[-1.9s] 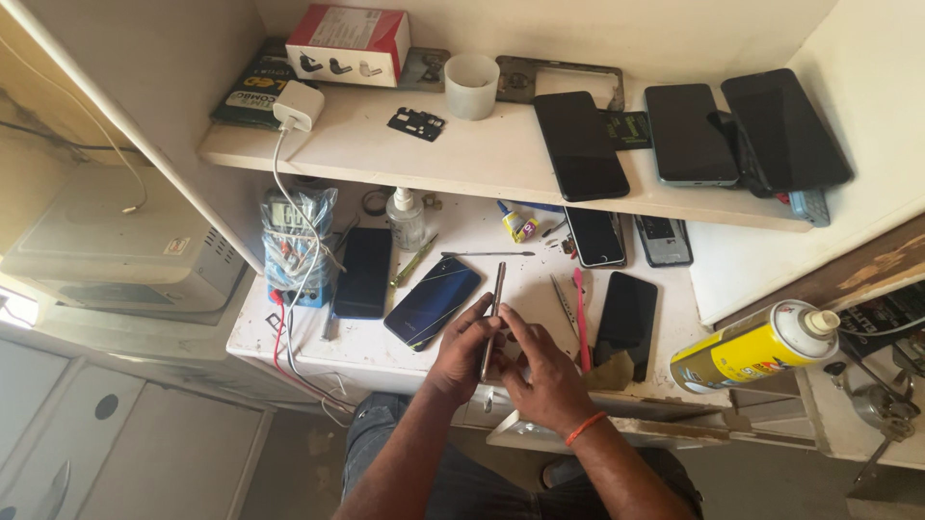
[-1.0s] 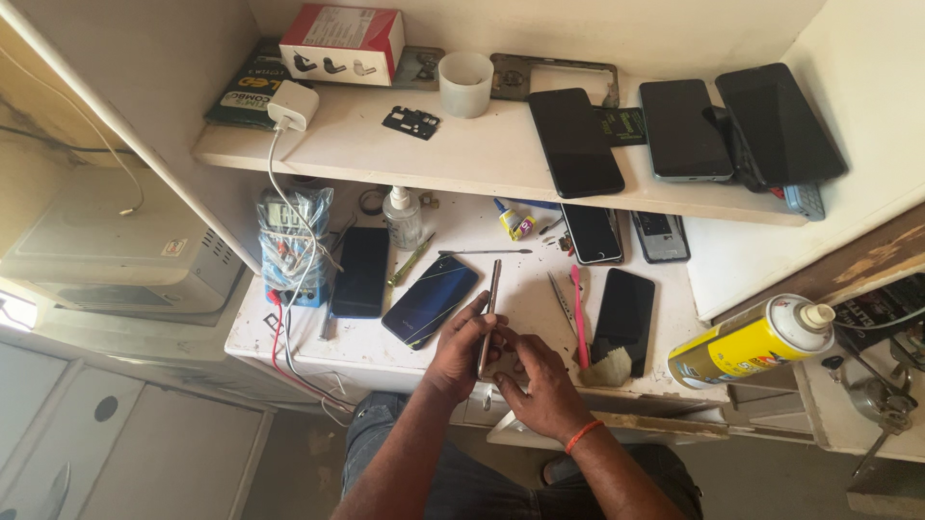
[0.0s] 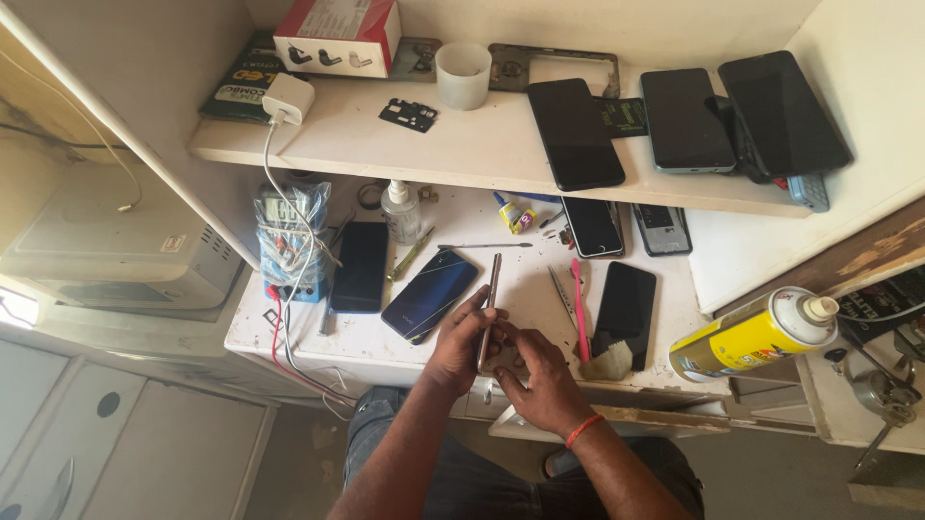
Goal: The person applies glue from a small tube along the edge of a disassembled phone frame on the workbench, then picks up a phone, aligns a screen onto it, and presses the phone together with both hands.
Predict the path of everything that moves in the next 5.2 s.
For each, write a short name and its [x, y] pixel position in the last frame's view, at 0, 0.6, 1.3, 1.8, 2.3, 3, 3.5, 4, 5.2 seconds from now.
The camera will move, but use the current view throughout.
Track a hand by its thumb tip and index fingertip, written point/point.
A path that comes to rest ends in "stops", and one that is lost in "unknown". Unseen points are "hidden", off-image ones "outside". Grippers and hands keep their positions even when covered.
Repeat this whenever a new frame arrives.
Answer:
rose-gold phone with black screen: [488, 311] [491, 310] [490, 311] [491, 310] [484, 310] [485, 311] [501, 323] [511, 323] [522, 362]
left hand: [488, 313]/[490, 290] [489, 313]/[490, 290] [490, 313]/[491, 291] [489, 313]/[492, 291] [477, 302]/[504, 310] [484, 303]/[504, 315] [507, 313]/[498, 292] [493, 301]/[506, 306] [495, 307]/[507, 321]
right hand: [498, 375]/[498, 323] [498, 375]/[499, 323] [497, 372]/[500, 322] [498, 373]/[498, 322] [499, 374]/[500, 321] [497, 374]/[498, 323] [517, 346]/[512, 338] [523, 340]/[527, 360] [565, 240]/[592, 210]

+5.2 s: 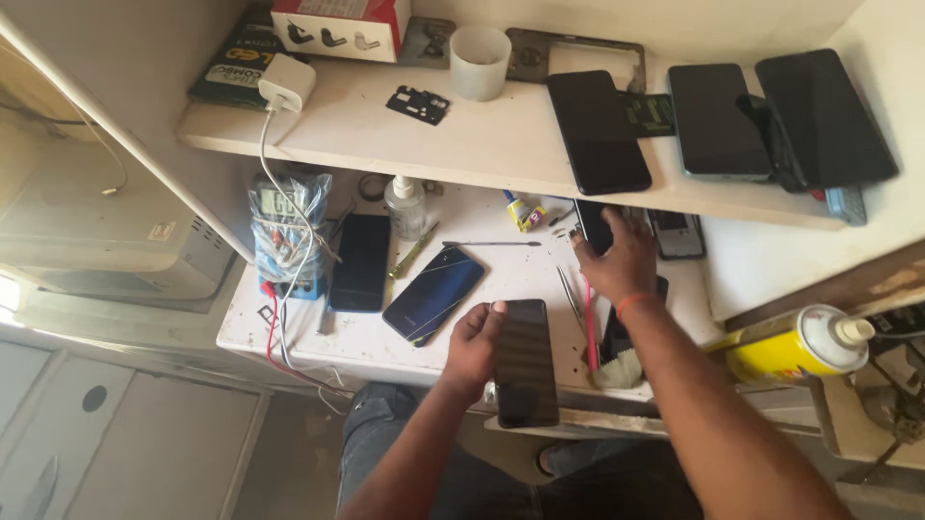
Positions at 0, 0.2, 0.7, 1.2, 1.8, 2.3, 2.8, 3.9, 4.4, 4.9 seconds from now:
rose-gold phone with black screen: [525, 363] [533, 357] [541, 347] [542, 345] [542, 340] [543, 340] [511, 351] [502, 344] stops
black phone with silver rim and home button: [600, 225] [598, 221] hidden hidden hidden [680, 221] [673, 233] stops
black smartphone: [624, 325] [624, 325] [624, 325] [624, 325] [624, 325] [624, 325] [624, 325] [624, 325] [633, 303] [617, 288]
pink toothbrush: [591, 321] [591, 321] [591, 321] [591, 321] [591, 321] [591, 321] [585, 308] [545, 311] stops
blue-edged opened phone body: hidden hidden [619, 235] [617, 227] [672, 236] hidden hidden hidden hidden hidden
left hand: [498, 306]/[510, 320] [501, 307]/[513, 318] [501, 305]/[516, 316] [503, 306]/[518, 316] [502, 305]/[518, 311] [500, 303]/[516, 309] [472, 299]/[500, 297] [469, 291]/[494, 292] stops
right hand: [573, 238]/[601, 208] [578, 237]/[606, 190] [618, 210]/[631, 190] [592, 236]/[631, 194] [678, 179]/[677, 183] [654, 226]/[689, 210] [591, 309]/[611, 297] [612, 292]/[627, 283] [606, 331]/[671, 282] [646, 325]/[626, 298]

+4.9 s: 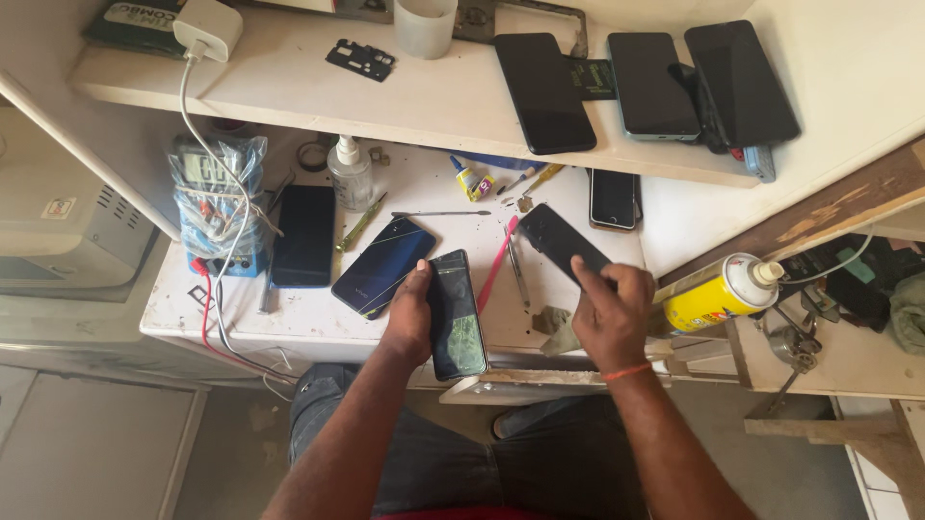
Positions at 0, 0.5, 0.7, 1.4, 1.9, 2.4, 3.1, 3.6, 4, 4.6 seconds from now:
rose-gold phone with black screen: [455, 315] [453, 315] [451, 315] [449, 315] [451, 316] [440, 317] [506, 281] [462, 283] stops
black smartphone: [567, 248] [556, 261] [562, 262] [594, 266] [590, 273] stops
small beige cloth: [555, 328] [555, 328] [555, 328] [555, 328] [558, 326] [578, 261] [579, 231] stops
left hand: [422, 263]/[447, 265] [421, 262]/[447, 266] [420, 263]/[445, 265] [419, 262]/[446, 264] [420, 262]/[445, 265] [415, 264]/[444, 269] [481, 291]/[469, 270] [461, 277]/[465, 264] stops
right hand: [591, 285]/[573, 261] [571, 297]/[569, 268] [570, 288]/[581, 264] [630, 284]/[622, 280] [555, 317]/[570, 291] [584, 257]/[589, 239] [512, 310]/[516, 317] [475, 333]/[480, 290] [462, 325]/[482, 278] [462, 324]/[483, 278]

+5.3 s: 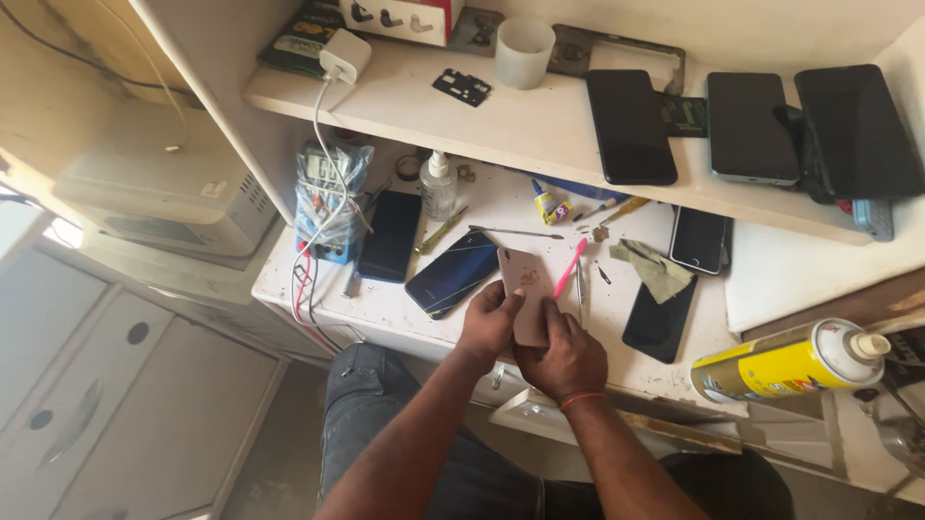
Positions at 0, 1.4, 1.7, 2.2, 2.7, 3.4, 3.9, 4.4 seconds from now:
rose-gold phone with black screen: [528, 296] [520, 314] [524, 305] [538, 299] [603, 292] [520, 313] [545, 301] [544, 303]
left hand: [523, 286]/[529, 280] [514, 328]/[501, 302] [520, 317]/[502, 306] [524, 322]/[508, 282] [521, 320]/[503, 318] [520, 318]/[502, 318] [557, 345]/[545, 302] [530, 309]/[527, 295]
right hand: [519, 337]/[548, 298] [538, 356]/[546, 307] [542, 347]/[551, 301] [541, 333]/[550, 305] [623, 312]/[594, 320] [518, 361]/[531, 313] [561, 311]/[551, 303] [551, 315]/[568, 281]

